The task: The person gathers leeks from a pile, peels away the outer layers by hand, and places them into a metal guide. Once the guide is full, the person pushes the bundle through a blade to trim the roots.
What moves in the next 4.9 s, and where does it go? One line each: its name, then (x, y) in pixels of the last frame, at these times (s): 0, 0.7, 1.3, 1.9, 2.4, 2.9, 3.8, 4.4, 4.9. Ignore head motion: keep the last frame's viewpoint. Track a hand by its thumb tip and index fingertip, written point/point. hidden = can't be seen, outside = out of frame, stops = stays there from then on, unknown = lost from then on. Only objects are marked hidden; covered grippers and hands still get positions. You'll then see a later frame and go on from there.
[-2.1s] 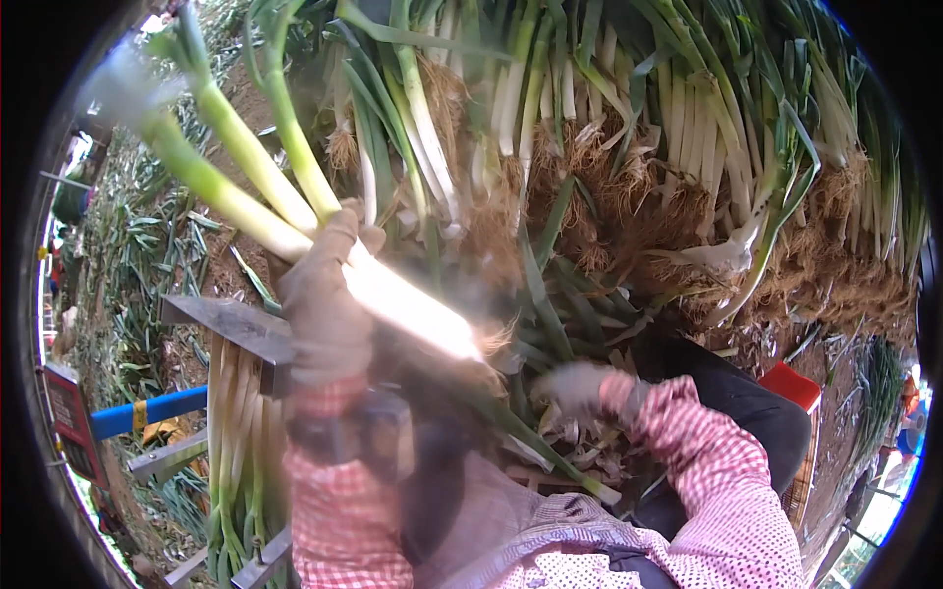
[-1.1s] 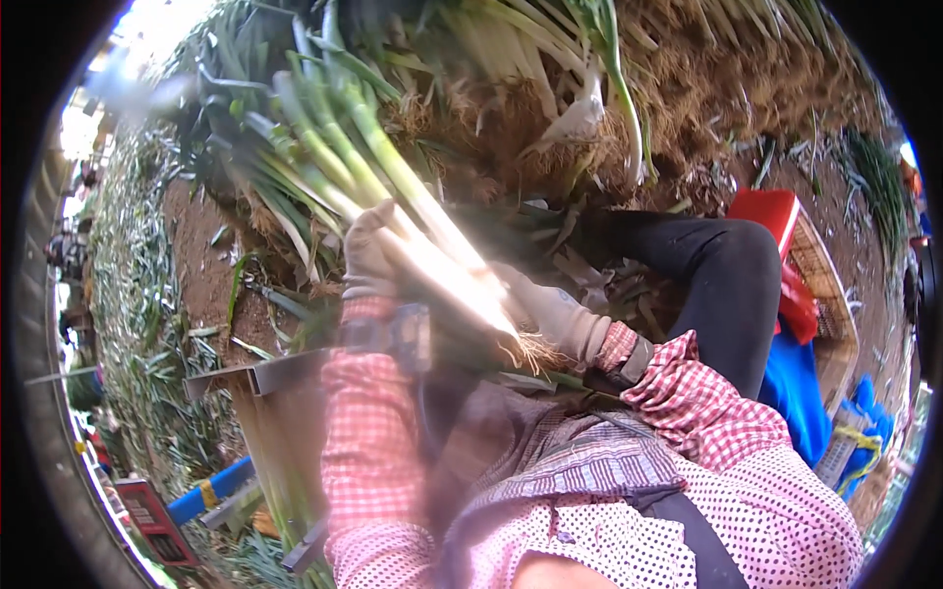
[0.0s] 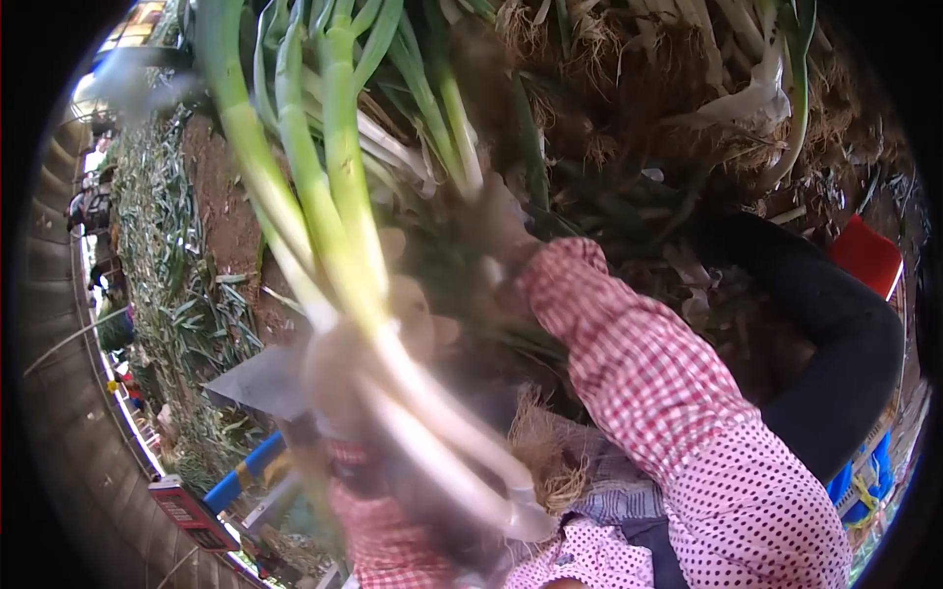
bunch of leeks: (351, 302) (563, 249) (573, 252) (667, 484) outside (339, 496) (322, 507) (347, 530) (359, 504)
left hand: (333, 326)/(380, 242) (592, 229)/(610, 221) (573, 224)/(613, 231) (601, 435)/(695, 388) outside (364, 518)/(377, 501) (336, 537)/(322, 543) (376, 563)/(366, 564) (411, 529)/(394, 524)
right hand: (456, 200)/(486, 169) (597, 319)/(565, 266) (617, 390)/(593, 318) (684, 558)/(682, 495) outside (304, 404)/(286, 403) (334, 441)/(310, 440) (335, 463)/(324, 470) (377, 407)/(353, 412)

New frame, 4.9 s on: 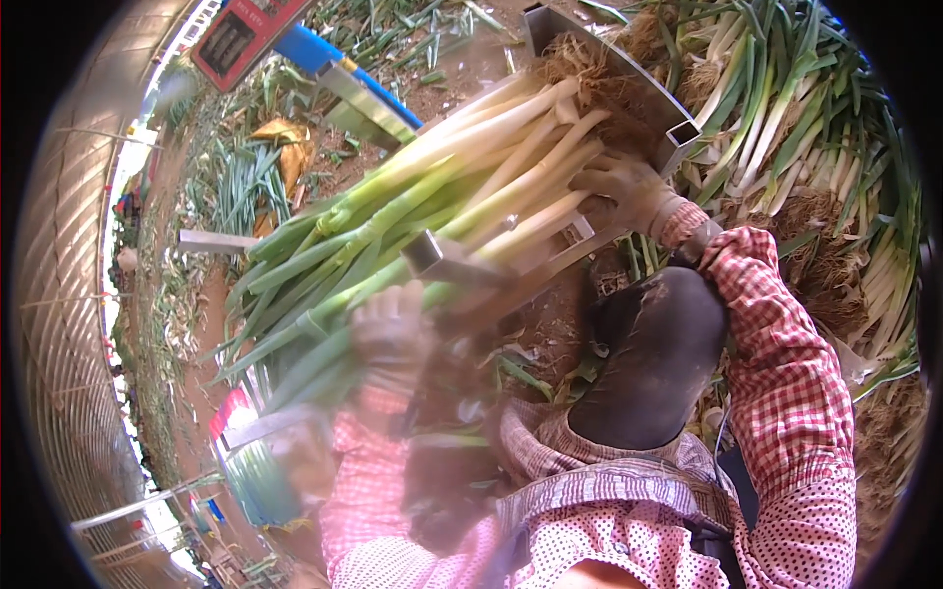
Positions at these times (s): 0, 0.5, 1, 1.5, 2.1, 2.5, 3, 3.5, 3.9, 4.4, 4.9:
bunch of leeks: (435, 228) (411, 201) (438, 207) (444, 197) (463, 184) hidden hidden hidden hidden hidden hidden
bunch of leeks: hidden hidden hidden hidden hidden hidden (888, 195) (825, 109) (893, 161) hidden (872, 231)
left hand: (447, 306)/(416, 285) (369, 205)/(356, 189) (407, 290)/(384, 264) (453, 310)/(428, 271) (443, 208)/(436, 189) (458, 207)/(459, 192) (845, 187)/(848, 179) (747, 121)/(747, 119) (764, 175)/(756, 177) (746, 192)/(744, 194) (745, 175)/(735, 174)
right hand: (588, 207)/(574, 184) (588, 204)/(582, 192) (559, 180)/(537, 164) (571, 200)/(569, 185) (563, 181)/(574, 174) (631, 208)/(627, 210) (689, 303)/(688, 296) (711, 161)/(721, 167) (735, 241)/(738, 215) (712, 391)/(709, 380) (768, 204)/(749, 215)

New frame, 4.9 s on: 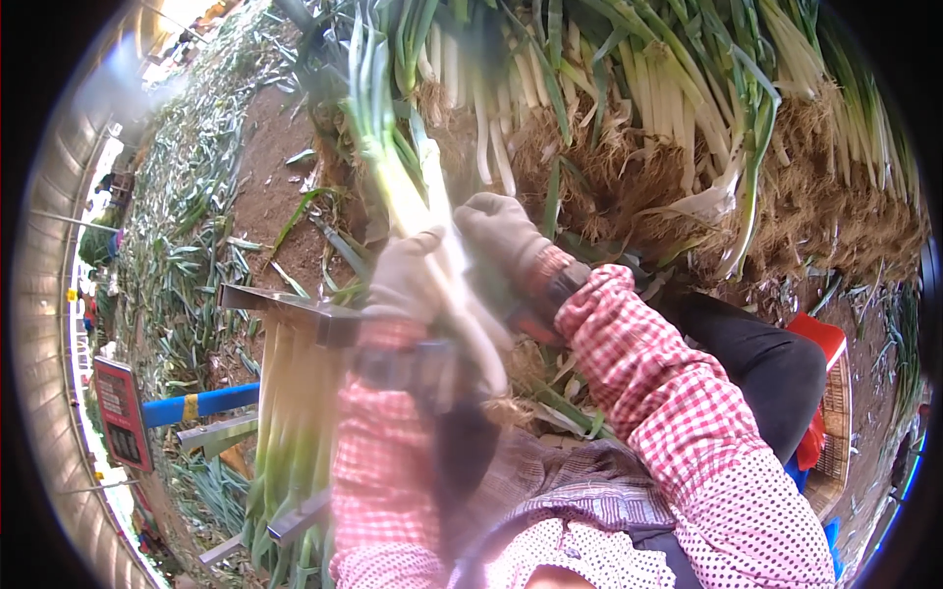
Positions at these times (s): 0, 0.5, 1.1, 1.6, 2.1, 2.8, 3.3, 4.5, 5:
bunch of leeks: (424, 236) (346, 241) (420, 227) (617, 458) (428, 282) (415, 238) (359, 308) (370, 262) (324, 261)
left hand: (419, 231)/(423, 230) (371, 235)/(382, 232) (420, 230)/(420, 231) (406, 226)/(394, 212) (394, 213)/(397, 196) (390, 181)/(398, 175) (333, 250)/(357, 232) (346, 274)/(379, 250) (336, 305)/(356, 284)
right hand: (461, 222)/(467, 240) (430, 231)/(435, 231) (498, 292)/(471, 294) (562, 408)/(559, 397) (492, 344)/(473, 277) (702, 397)/(664, 383) (457, 299)/(450, 282) (465, 347)/(460, 343) (408, 280)/(409, 277)

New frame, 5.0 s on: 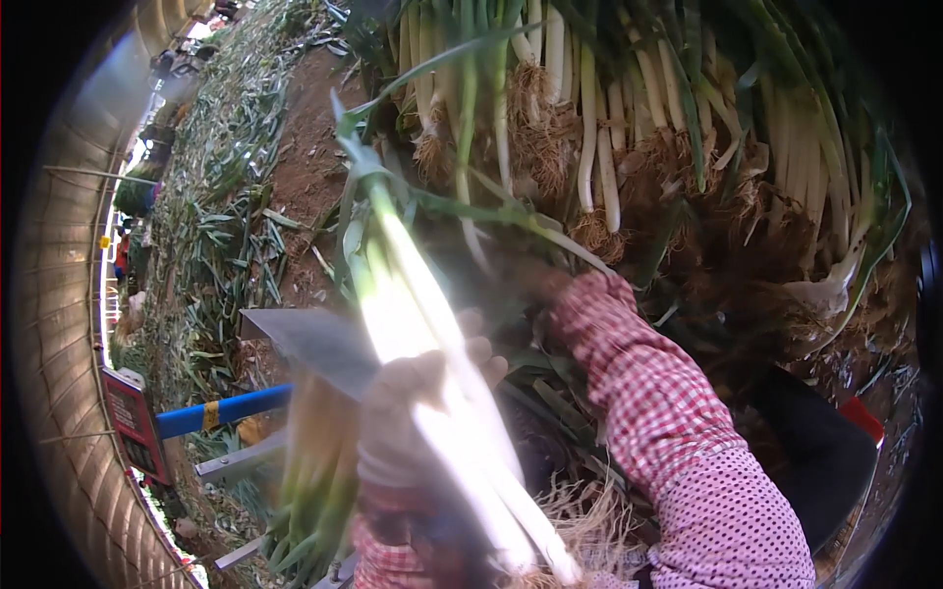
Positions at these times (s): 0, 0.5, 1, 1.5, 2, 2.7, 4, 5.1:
bunch of leeks: (420, 331) (458, 365) (513, 376) (637, 370) (629, 375) (757, 334) (714, 476) (805, 487)
left hand: (424, 359)/(454, 325) (457, 334)/(485, 312) (509, 352)/(546, 331) (625, 337)/(649, 351) (676, 397)/(667, 387) (654, 440)/(658, 407) (709, 524)/(732, 476) (775, 517)/(794, 436)
right hand: (503, 282)/(504, 276) (583, 374)/(585, 358) (600, 374)/(615, 348) (706, 463)/(688, 428) (659, 492)/(672, 420) (914, 352)/(919, 334) (779, 480)/(776, 452) unknown

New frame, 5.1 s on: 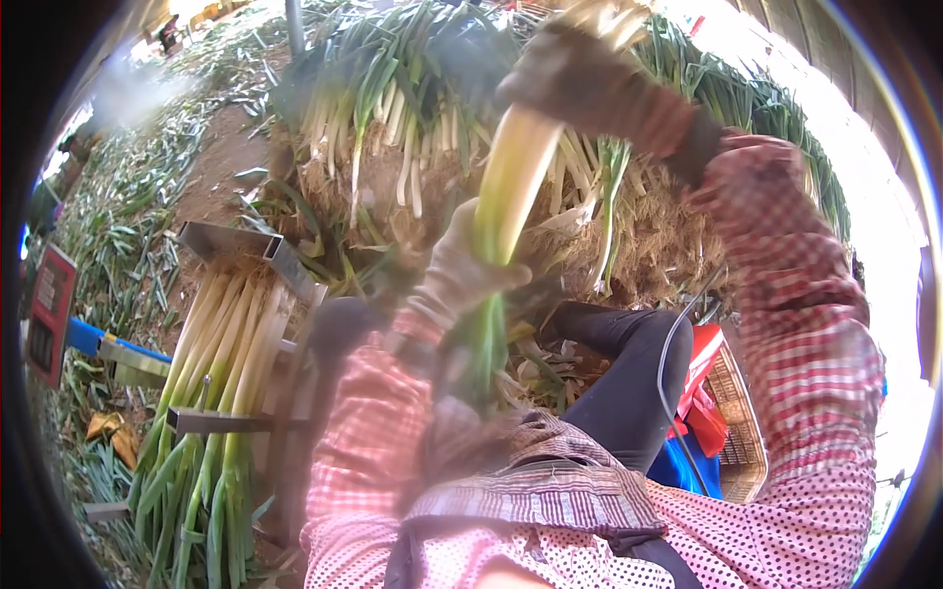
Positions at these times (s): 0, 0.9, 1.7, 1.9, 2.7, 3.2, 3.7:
bunch of leeks: (504, 206) outside (204, 405) (212, 395) hidden hidden hidden
bunch of leeks: hidden hidden hidden hidden hidden (600, 194) (445, 225)
left hand: (527, 264)/(501, 216) outside (230, 435)/(185, 431) (245, 429)/(194, 414) (145, 385)/(144, 366) (490, 298)/(491, 288) (467, 245)/(474, 252)

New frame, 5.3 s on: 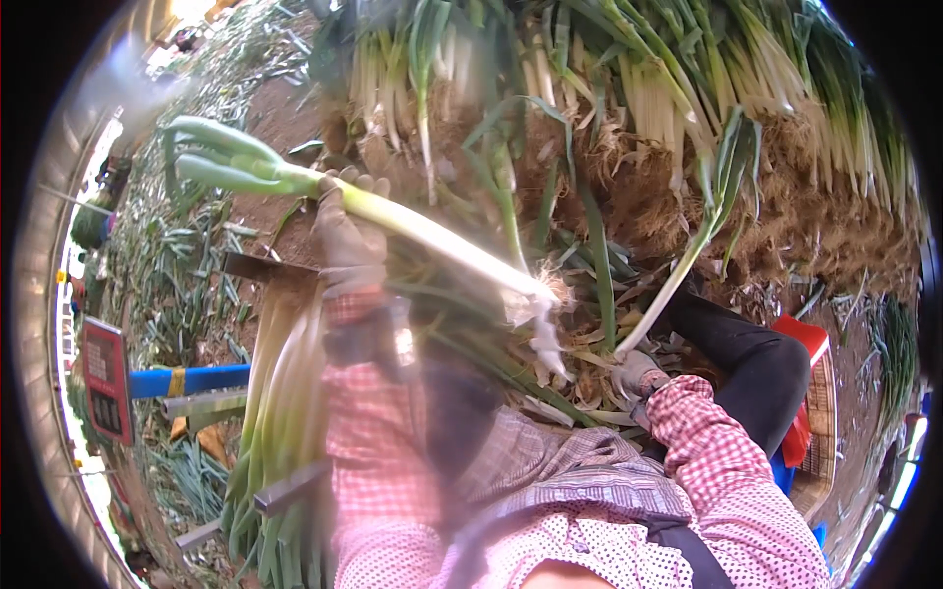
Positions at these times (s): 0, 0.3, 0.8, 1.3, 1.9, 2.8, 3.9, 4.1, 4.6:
bunch of leeks: (376, 211) (410, 250) (420, 220) (450, 206) (505, 234) (422, 208) (377, 238) (414, 240) (471, 231)
left hand: (335, 173)/(348, 165) (351, 170)/(362, 179) (385, 151)/(396, 165) (447, 154)/(447, 169) (500, 171)/(504, 179) (328, 181)/(339, 168) (288, 196)/(299, 184) (335, 182)/(352, 154) (419, 163)/(433, 153)
right hand: (610, 363)/(606, 341) (660, 297)/(681, 298) (570, 284)/(574, 275) (652, 182)/(652, 171) (569, 368)/(571, 327) (620, 364)/(622, 355) (604, 298)/(589, 285) (603, 342)/(582, 318) (671, 464)/(665, 462)

